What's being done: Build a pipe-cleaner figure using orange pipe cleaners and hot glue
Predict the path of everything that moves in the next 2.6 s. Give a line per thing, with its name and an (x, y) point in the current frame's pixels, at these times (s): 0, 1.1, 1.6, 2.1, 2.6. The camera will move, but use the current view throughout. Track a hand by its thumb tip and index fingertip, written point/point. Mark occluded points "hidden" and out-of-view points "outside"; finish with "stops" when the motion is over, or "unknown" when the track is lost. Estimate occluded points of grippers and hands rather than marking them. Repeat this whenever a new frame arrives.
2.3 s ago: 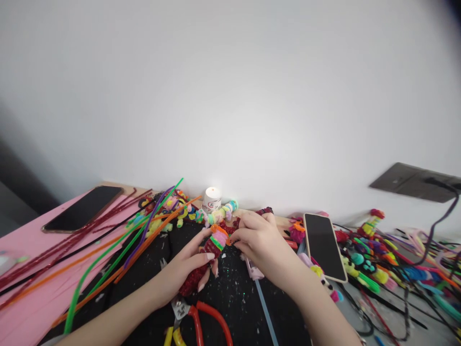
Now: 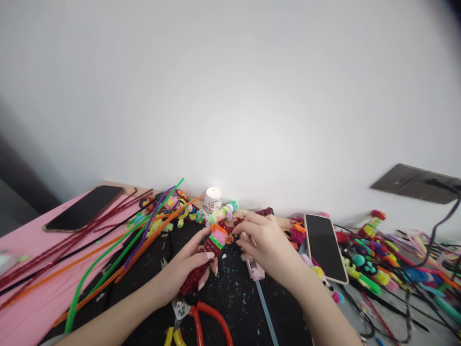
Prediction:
left hand: (213, 250)/(215, 228) (216, 257)/(219, 229) stops
right hand: (241, 235)/(235, 238) (241, 244)/(233, 247) (238, 242)/(234, 249) (242, 244)/(237, 251) (243, 244)/(239, 251)

